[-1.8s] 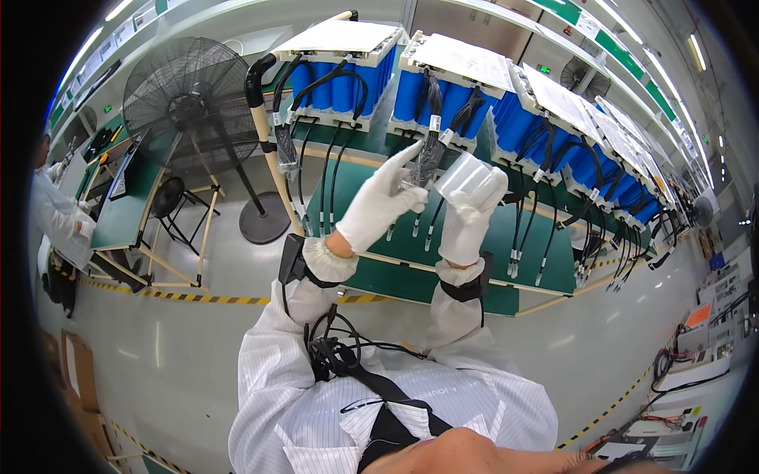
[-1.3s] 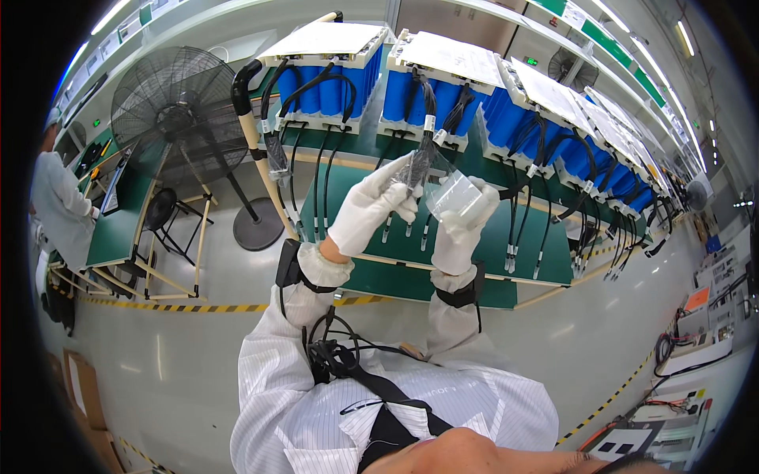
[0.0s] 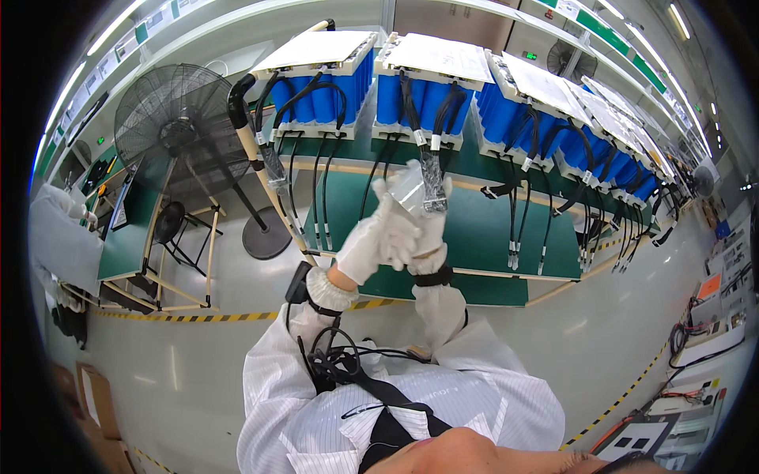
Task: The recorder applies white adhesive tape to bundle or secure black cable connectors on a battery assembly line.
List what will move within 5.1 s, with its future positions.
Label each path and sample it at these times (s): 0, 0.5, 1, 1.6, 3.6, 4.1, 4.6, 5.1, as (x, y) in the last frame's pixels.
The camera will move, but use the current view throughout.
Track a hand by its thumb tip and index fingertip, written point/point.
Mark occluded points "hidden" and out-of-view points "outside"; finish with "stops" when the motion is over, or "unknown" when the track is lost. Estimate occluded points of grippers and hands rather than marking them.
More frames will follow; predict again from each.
roll of clear tape: (410, 190) (455, 223) (451, 221) (464, 202) (580, 298) (570, 268) (541, 260) (523, 252)
black cable bundle with connectors: (433, 184) (432, 169) (424, 170) (430, 172) (391, 147) (404, 173) stops
left hand: (379, 194)/(406, 230) (453, 192)/(445, 201) (443, 194)/(450, 174) (441, 200)/(437, 195) (418, 191)/(419, 180) (521, 280)/(489, 237) (542, 257)/(530, 230) (522, 245)/(512, 217)
right hand: (444, 184)/(405, 170) (447, 212)/(486, 189) (442, 209)/(473, 191) (445, 194)/(484, 179) (590, 291)/(596, 281) (594, 260)/(577, 245) (563, 261)/(565, 249) (550, 261)/(546, 256)

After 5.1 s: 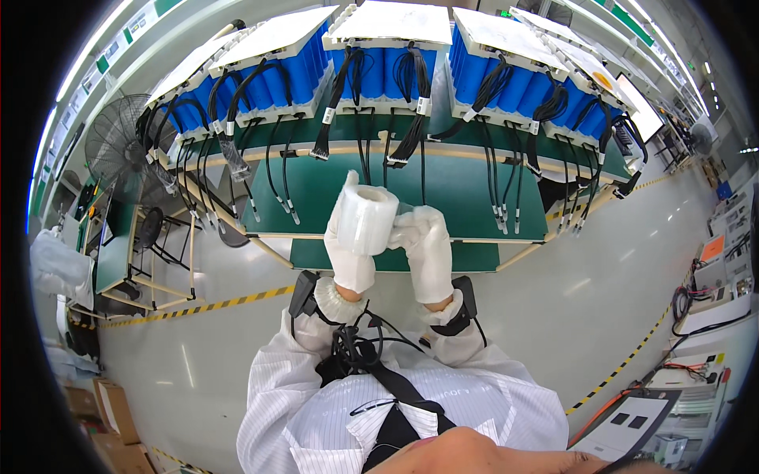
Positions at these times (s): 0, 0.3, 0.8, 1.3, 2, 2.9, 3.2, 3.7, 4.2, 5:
roll of clear tape: (366, 218) (369, 204) (364, 176) (363, 174) (370, 190) (358, 193) (346, 193) (308, 135) (345, 211) (346, 136)
black cable bundle with connectors: (406, 147) (406, 147) (408, 159) (415, 141) (380, 141) (362, 138) (352, 133) (360, 140) (364, 148) (374, 136)
left hand: (356, 209)/(354, 178) (376, 186)/(362, 162) (375, 185)/(382, 174) (371, 168)/(373, 153) (306, 148)/(304, 140) (304, 151)/(313, 124) (329, 189)/(342, 168) (320, 136)/(289, 118) (343, 211)/(353, 187) (364, 181)/(372, 181)
right hand: (408, 226)/(409, 219) (420, 200)/(422, 192) (403, 169)/(405, 162) (404, 165)/(398, 159) (372, 148)/(367, 148) (345, 142)/(343, 148) (334, 139)/(331, 152) (348, 145)/(361, 163) (352, 155)/(359, 157) (360, 138)/(354, 120)

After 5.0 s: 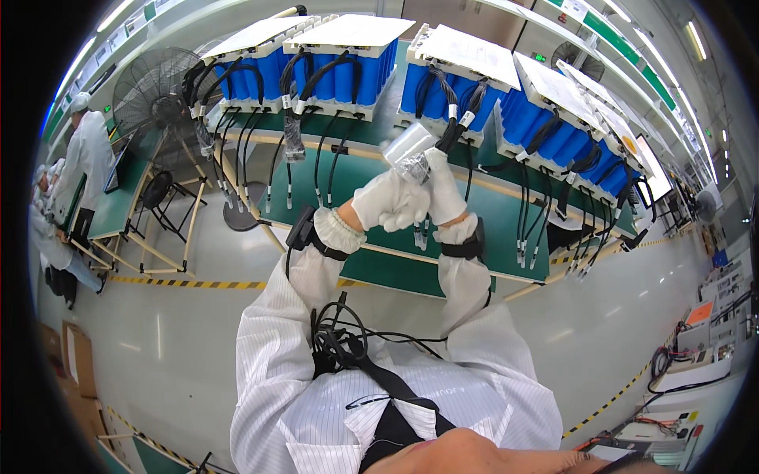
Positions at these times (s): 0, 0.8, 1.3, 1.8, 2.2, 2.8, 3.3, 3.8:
roll of clear tape: (409, 147) (445, 171) (442, 173) (422, 163) (386, 143) (407, 156) (388, 149) (393, 147)
black cable bundle with connectors: (432, 154) (426, 151) (424, 149) (420, 156) (416, 162) (429, 173) (415, 166) (418, 165)
left hand: (415, 193)/(423, 195) (425, 168)/(411, 154) (424, 170)/(419, 143) (414, 193)/(410, 151) (386, 166)/(411, 159) (399, 171)/(417, 163) (384, 175)/(405, 165) (393, 178)/(405, 172)
right hand: (427, 153)/(418, 135) (472, 161)/(460, 137) (461, 151)/(462, 136) (408, 188)/(467, 135) (466, 142)/(420, 118) (426, 193)/(377, 116) (438, 188)/(399, 115) (414, 171)/(399, 127)

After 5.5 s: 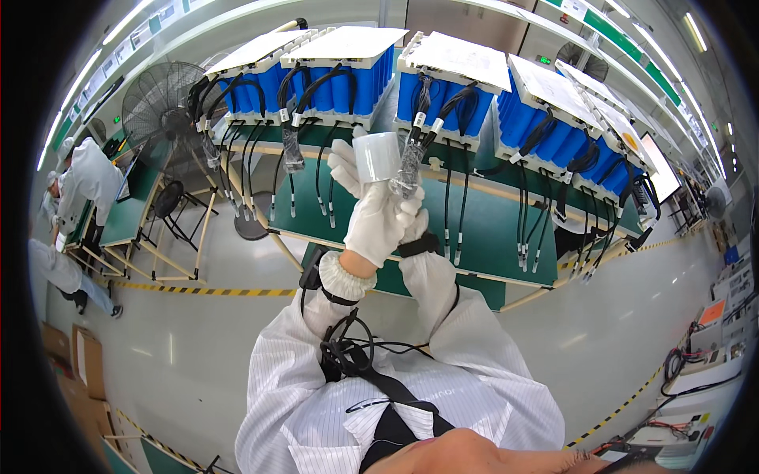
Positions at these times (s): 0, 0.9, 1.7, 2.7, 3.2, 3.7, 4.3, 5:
roll of clear tape: (378, 158) (461, 175) (391, 173) (437, 234) (556, 295) (556, 273) (552, 253) (528, 256)
black cable bundle with connectors: (410, 164) (434, 148) (421, 177) (426, 174) stops
left hand: (391, 183)/(405, 174) (419, 202)/(412, 156) (388, 172)/(388, 156) (463, 246)/(468, 238) (562, 292)/(564, 266) (564, 262)/(564, 238) (558, 246)/(555, 226) (540, 244)/(530, 220)
right hand: (415, 152)/(368, 140) (423, 174)/(494, 145) (439, 166)/(418, 173) (466, 248)/(477, 232) (582, 314)/(589, 313) (583, 280)/(592, 269) (580, 268)/(585, 268) (551, 264)/(547, 268)

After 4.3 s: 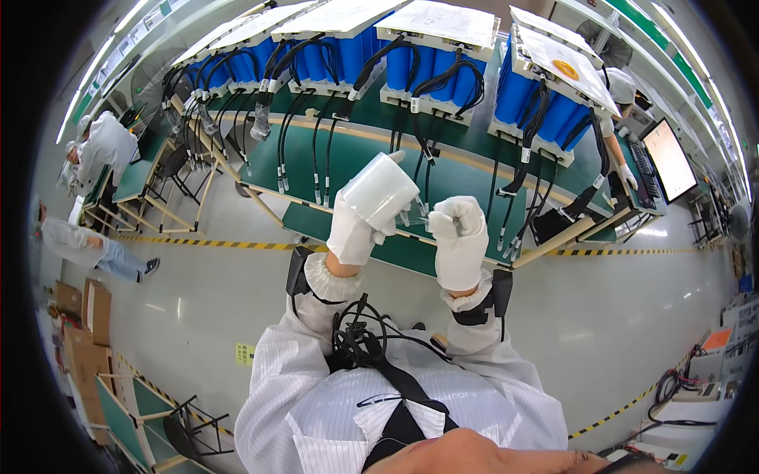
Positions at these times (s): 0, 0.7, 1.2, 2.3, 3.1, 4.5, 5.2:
roll of clear tape: (379, 192) (357, 194) (399, 166) (388, 141) (382, 164) (342, 121) (376, 176)
black cable bundle with connectors: (427, 152) (427, 152) (424, 152) (411, 131) (370, 129) (381, 132) (399, 123)
left hand: (378, 182)/(397, 162) (370, 181)/(372, 157) (412, 178)/(415, 162) (395, 156)/(402, 150) (367, 111)/(367, 109) (348, 122)/(330, 89) (360, 172)/(365, 160)
right hand: (428, 217)/(440, 218) (390, 208)/(390, 213) (446, 175)/(450, 184) (403, 143)/(406, 138) (385, 125)/(387, 127) (372, 133)/(371, 135) (387, 139)/(388, 139)

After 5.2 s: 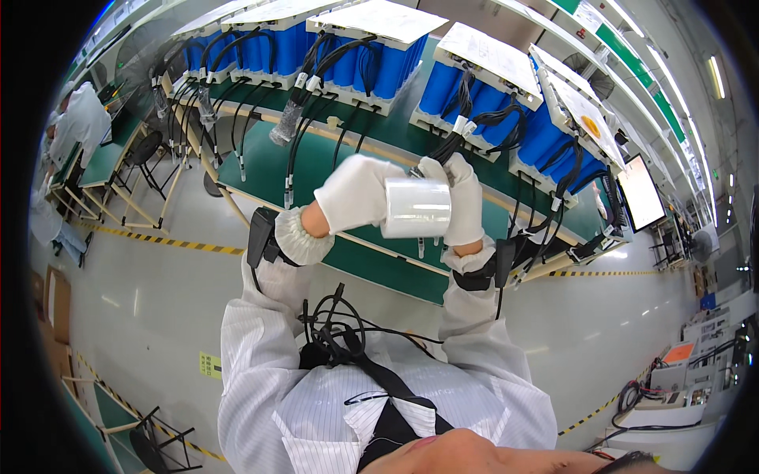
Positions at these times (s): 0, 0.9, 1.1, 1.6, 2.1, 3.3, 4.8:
roll of clear tape: (416, 207) (436, 159) (446, 163) (443, 178) (446, 172) (396, 144) (444, 176)
black cable bundle with connectors: (439, 153) (436, 149) (437, 148) (433, 156) (424, 143) (422, 165) hidden
left hand: (399, 200)/(405, 188) (398, 164)/(400, 170) (415, 159)/(415, 152) (410, 157)/(419, 168) (412, 167)/(411, 134) (405, 183)/(414, 163) (418, 195)/(413, 151)
right hand: (425, 168)/(424, 167) (421, 157)/(455, 134) (423, 159)/(465, 137) (451, 166)/(463, 140) (444, 178)/(491, 154) (424, 177)/(369, 110) (429, 182)/(496, 142)

